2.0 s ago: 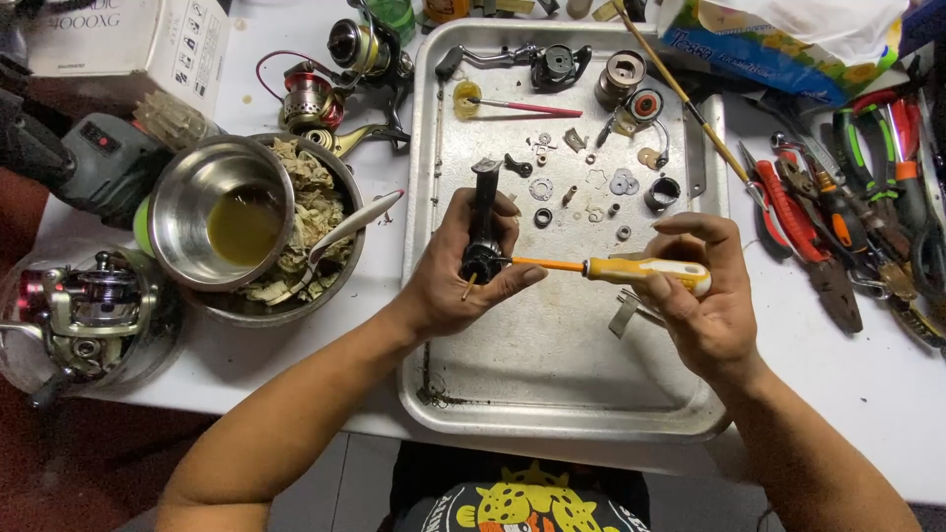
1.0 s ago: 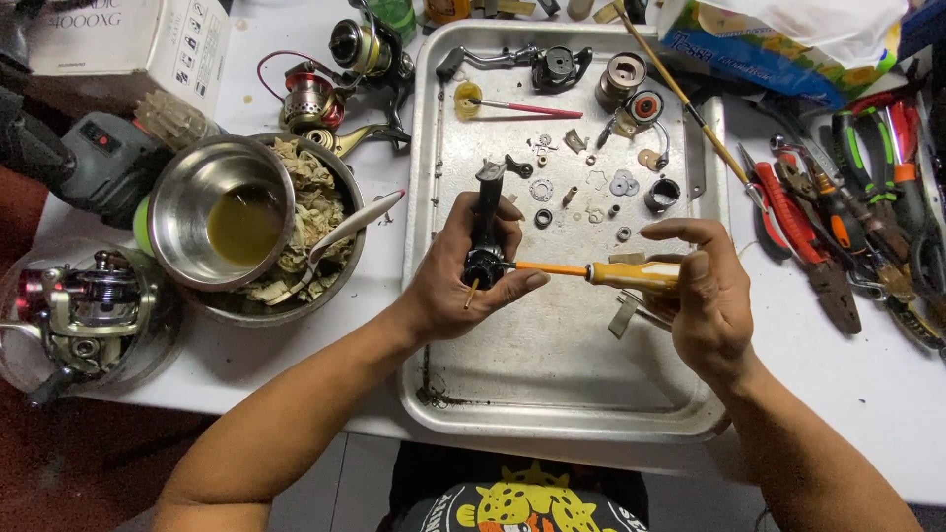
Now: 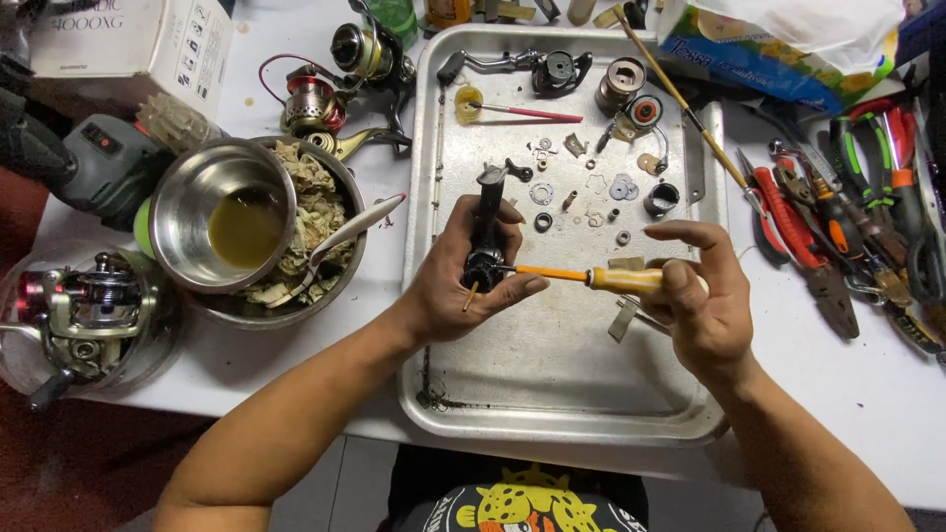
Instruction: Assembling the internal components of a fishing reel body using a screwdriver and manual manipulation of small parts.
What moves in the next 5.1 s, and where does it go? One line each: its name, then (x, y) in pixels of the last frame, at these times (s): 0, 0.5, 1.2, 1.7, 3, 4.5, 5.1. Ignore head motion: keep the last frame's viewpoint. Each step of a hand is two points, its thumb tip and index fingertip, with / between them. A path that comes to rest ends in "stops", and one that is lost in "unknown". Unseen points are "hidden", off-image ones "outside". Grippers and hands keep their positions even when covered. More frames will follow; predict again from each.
black fishing reel body: (485, 251) (485, 251) (484, 252) (484, 252) (480, 249) (484, 237) (516, 272)
yellow-handled screwdriver: (613, 279) (613, 282) (613, 280) (615, 274) (612, 273) (650, 247) (691, 261)
left hand: (540, 278)/(516, 218) (540, 280)/(516, 217) (542, 281)/(517, 217) (539, 283)/(517, 218) (536, 273)/(511, 213) (503, 272)/(511, 219) (550, 327)/(545, 252)
right hand: (678, 268)/(655, 231) (681, 274)/(677, 215) (663, 295)/(681, 199) (704, 270)/(672, 204) (697, 282)/(663, 209) (711, 257)/(685, 239) (763, 264)/(734, 246)

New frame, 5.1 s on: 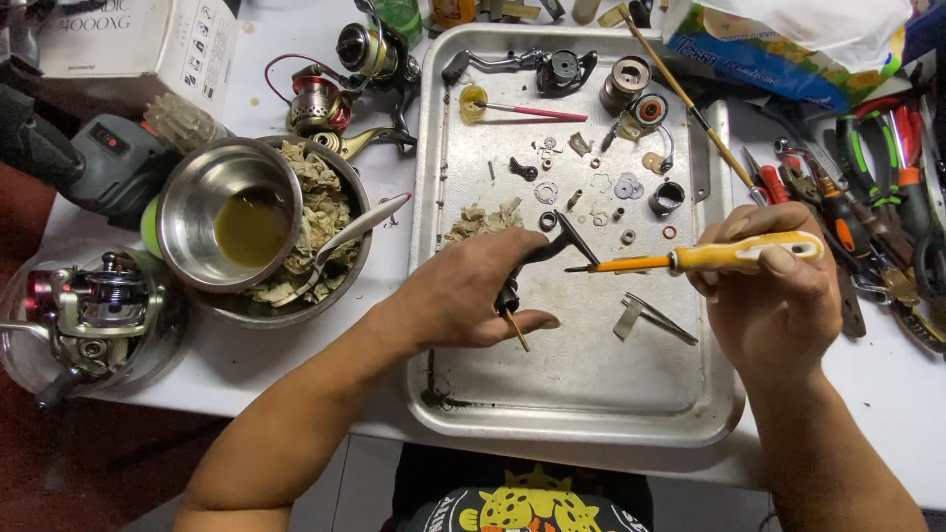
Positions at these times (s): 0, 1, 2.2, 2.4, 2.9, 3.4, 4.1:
black fishing reel body: (520, 270) (492, 242) (488, 232) (483, 225) (478, 222) (481, 225) (484, 227)
yellow-handled screwdriver: (698, 259) (621, 294) (594, 295) (588, 292) (586, 283) (595, 284) (597, 289)
left hand: (555, 325)/(550, 250) (496, 243)/(513, 220) (512, 256)/(512, 220) (505, 248)/(504, 212) (503, 246)/(501, 207) (506, 254)/(502, 208) (507, 258)/(505, 211)
right hand: (770, 261)/(741, 243) (673, 312)/(667, 279) (610, 290)/(601, 277) (597, 302)/(594, 276) (609, 299)/(625, 244) (634, 290)/(635, 237) (624, 307)/(645, 246)

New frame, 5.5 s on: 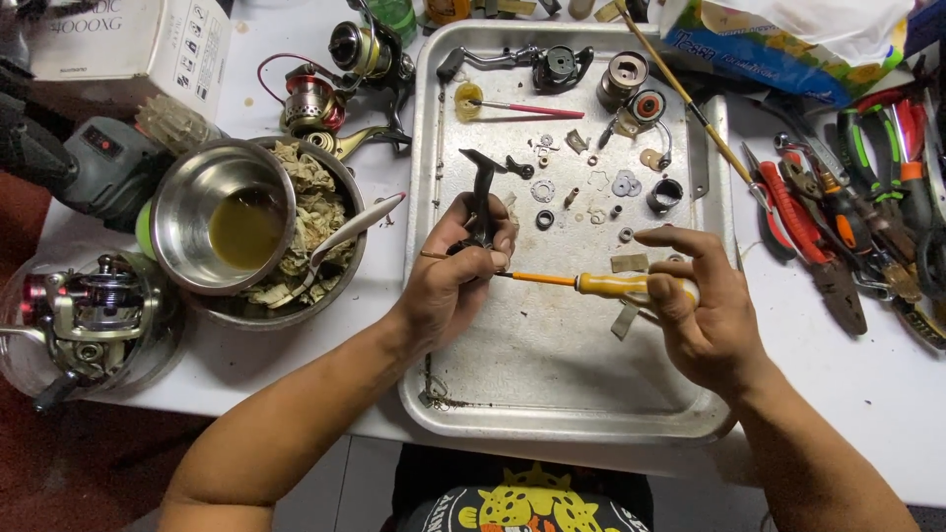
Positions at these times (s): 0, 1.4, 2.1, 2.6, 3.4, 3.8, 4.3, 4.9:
black fishing reel body: (479, 229) (482, 233) (481, 233) (481, 234) (481, 234) (480, 232) (496, 245) (476, 235)
yellow-handled screwdriver: (600, 284) (606, 280) (606, 275) (607, 277) (611, 271) (613, 271) (691, 296) (587, 287)
left hand: (502, 260)/(500, 209) (505, 254)/(504, 212) (504, 251)/(502, 209) (503, 252)/(501, 211) (503, 249)/(501, 207) (499, 253)/(504, 212) (518, 278)/(522, 236) (502, 248)/(500, 221)
right hand: (642, 294)/(651, 225) (640, 290)/(659, 221) (672, 257)/(645, 232) (661, 249)/(645, 215) (647, 286)/(649, 263) (662, 298)/(657, 275) (668, 296)/(664, 271) (563, 297)/(565, 279)

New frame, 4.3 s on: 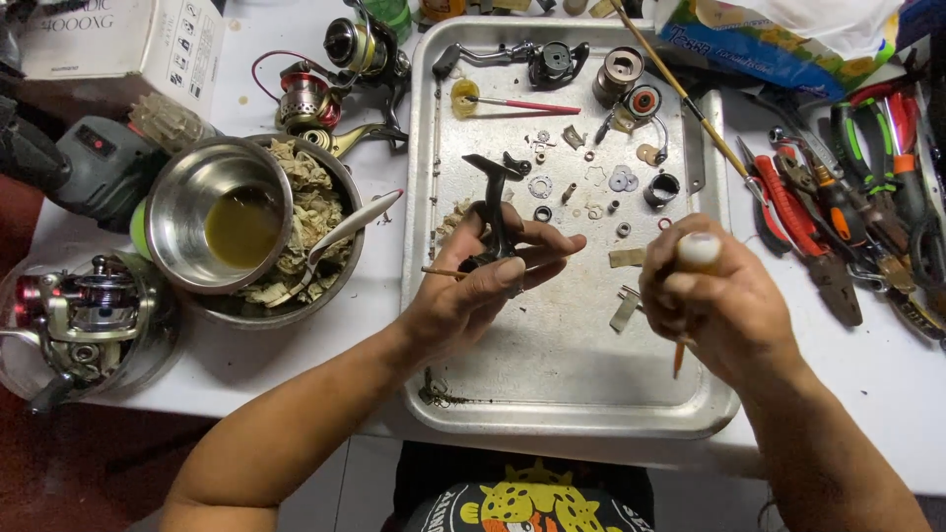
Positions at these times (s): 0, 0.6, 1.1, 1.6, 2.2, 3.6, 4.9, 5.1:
black fishing reel body: (495, 239) (474, 231) (490, 251) (494, 253) (495, 251) (499, 256) (489, 244) (484, 246)
yellow-handled screwdriver: (690, 288) (586, 282) (659, 273) (757, 284) (635, 276) (631, 295) (618, 295) (611, 281)
left hand: (518, 272)/(520, 230) (501, 243)/(499, 216) (476, 238)/(519, 224) (483, 239)/(512, 232) (489, 247)/(517, 225) (490, 253)/(531, 235) (515, 280)/(524, 230) (511, 285)/(515, 227)
right hand: (667, 288)/(663, 263) (561, 292)/(563, 274) (634, 248)/(636, 232) (786, 263)/(766, 237) (674, 279)/(671, 265) (663, 303)/(671, 286) (641, 310)/(650, 291) (630, 299)/(620, 267)

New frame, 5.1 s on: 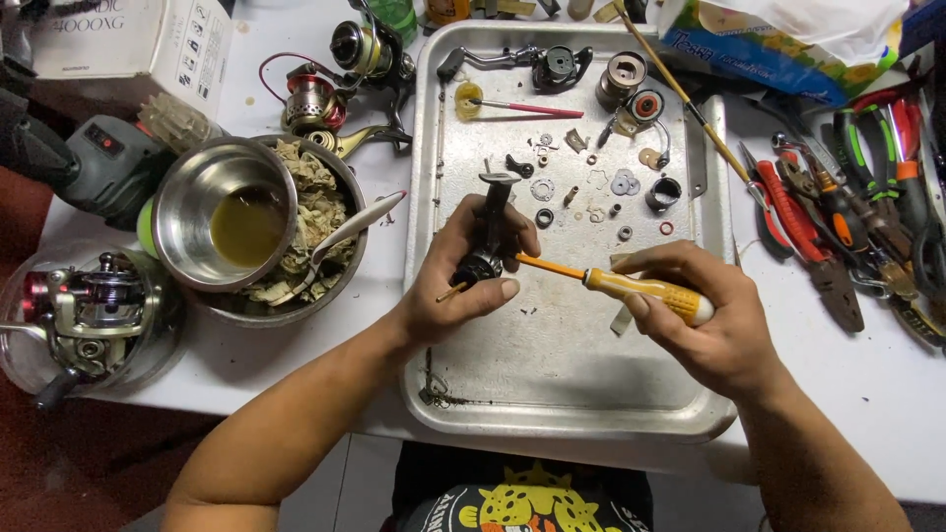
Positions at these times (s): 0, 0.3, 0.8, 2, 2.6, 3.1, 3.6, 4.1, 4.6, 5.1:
right hand: (631, 302)/(622, 270) (610, 301)/(595, 278) (603, 309)/(588, 265) (673, 271)/(648, 243) (654, 288)/(675, 225) (646, 290)/(671, 216) (661, 298)/(673, 210) (647, 292)/(672, 205) (652, 292)/(682, 202) (641, 298)/(694, 205)

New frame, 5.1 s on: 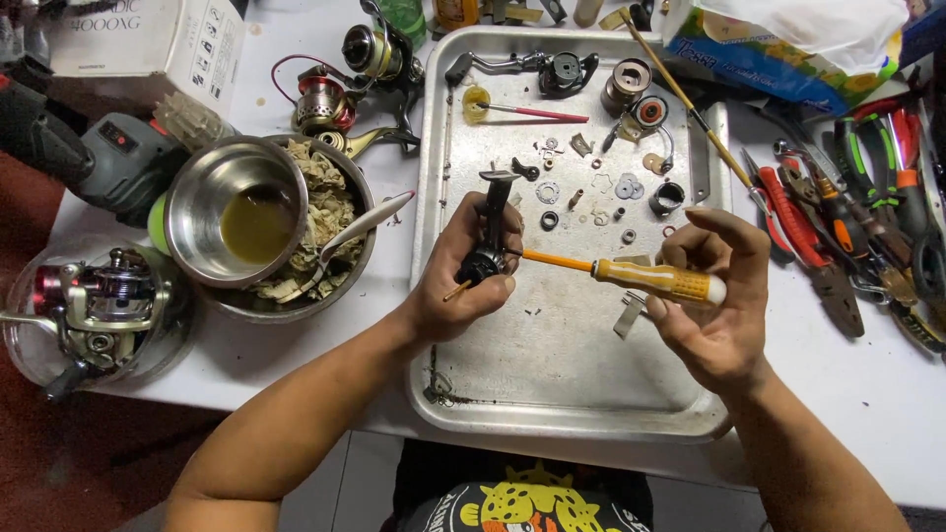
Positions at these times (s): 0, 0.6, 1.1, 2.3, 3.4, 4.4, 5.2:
black fishing reel body: (486, 247) (484, 241) (478, 222) (536, 295) (472, 222) (489, 238) (498, 233)
yellow-handled screwdriver: (619, 272) (619, 257) (637, 232) (621, 286) (678, 223) (587, 305) (594, 305)
left hand: (509, 282)/(514, 228) (505, 277)/(511, 224) (498, 260)/(501, 210) (567, 345)/(568, 254) (471, 247)/(489, 189) (471, 245)/(515, 208) (511, 242)/(522, 217)
right hand: (647, 299)/(700, 208) (655, 283)/(668, 251) (680, 269)/(692, 229) (575, 302)/(573, 300) (657, 260)/(672, 224) (593, 325)/(580, 291) (595, 323)/(588, 290)

